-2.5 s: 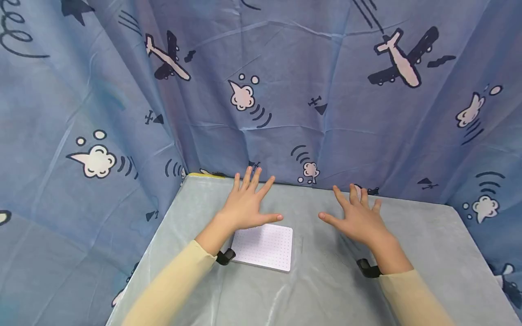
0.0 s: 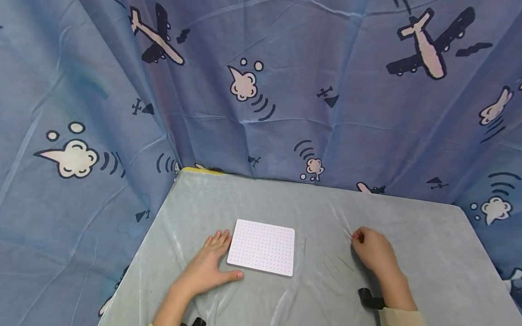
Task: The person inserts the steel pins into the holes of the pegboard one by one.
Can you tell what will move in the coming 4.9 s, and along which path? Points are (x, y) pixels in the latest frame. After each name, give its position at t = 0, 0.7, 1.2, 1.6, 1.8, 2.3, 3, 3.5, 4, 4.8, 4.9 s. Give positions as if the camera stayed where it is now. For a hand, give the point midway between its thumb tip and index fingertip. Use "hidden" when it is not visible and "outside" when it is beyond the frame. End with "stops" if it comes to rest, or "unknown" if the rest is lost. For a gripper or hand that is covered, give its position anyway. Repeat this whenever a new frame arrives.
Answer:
thin steel pin: (352, 237) (348, 232) (311, 221) (284, 223) (275, 224) (257, 233) (253, 237) stops
right hand: (363, 240) (358, 230) (321, 219) (294, 220) (284, 222) (266, 231) (262, 235) (263, 237) (264, 238) (334, 224) (336, 230)

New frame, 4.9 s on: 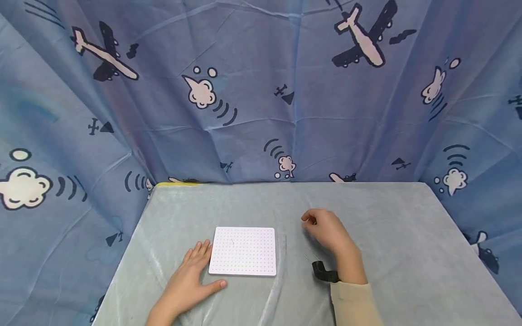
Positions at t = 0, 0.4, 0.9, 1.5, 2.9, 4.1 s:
thin steel pin: (286, 243) (286, 243) (284, 244) (284, 245) (274, 226) (265, 230)
right hand: (311, 223) (301, 238) (298, 241) (301, 244) (286, 222) (275, 230)

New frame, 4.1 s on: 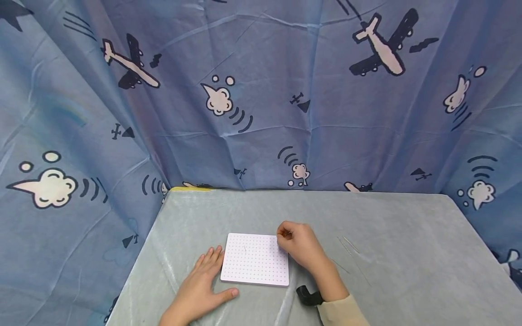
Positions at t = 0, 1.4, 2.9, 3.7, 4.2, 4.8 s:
thin steel pin: hidden hidden (348, 241) (347, 242) (345, 234) (319, 228)
right hand: (288, 238) (294, 236) (359, 243) (363, 246) (357, 234) (330, 225)

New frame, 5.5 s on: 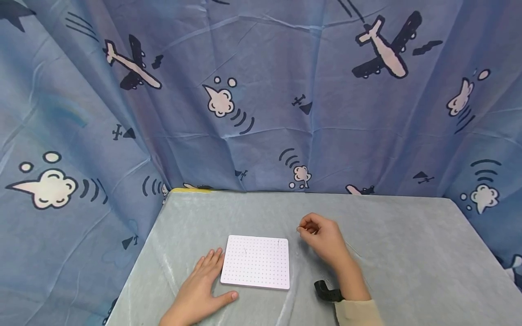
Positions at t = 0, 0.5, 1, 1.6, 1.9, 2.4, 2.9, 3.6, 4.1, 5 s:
thin steel pin: (298, 229) (286, 238) (285, 240) stops
right hand: (308, 228) (297, 237) (296, 239) (295, 242) (295, 242) (295, 241) (318, 233) (344, 235) (357, 242) (361, 248)

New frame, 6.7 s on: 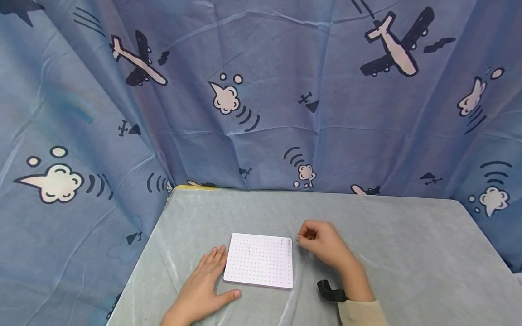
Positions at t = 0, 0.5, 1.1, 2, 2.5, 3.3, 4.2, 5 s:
right hand: (307, 240) (301, 244) (300, 245) (299, 245) (309, 242) (351, 241) (361, 250) (357, 248)

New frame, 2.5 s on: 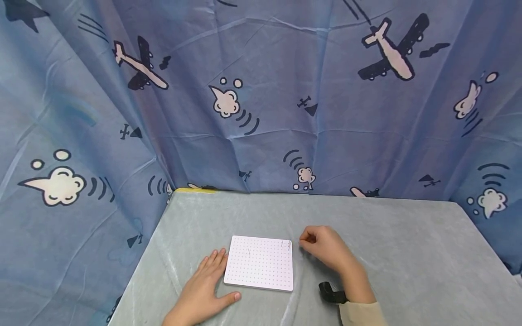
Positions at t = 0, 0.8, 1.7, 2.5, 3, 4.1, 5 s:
thin steel pin: hidden (341, 248) (345, 251) (338, 248) (327, 242) (307, 241) (288, 251)
right hand: (309, 243) (350, 242) (361, 252) (356, 250) (345, 243) (317, 240) (300, 250)

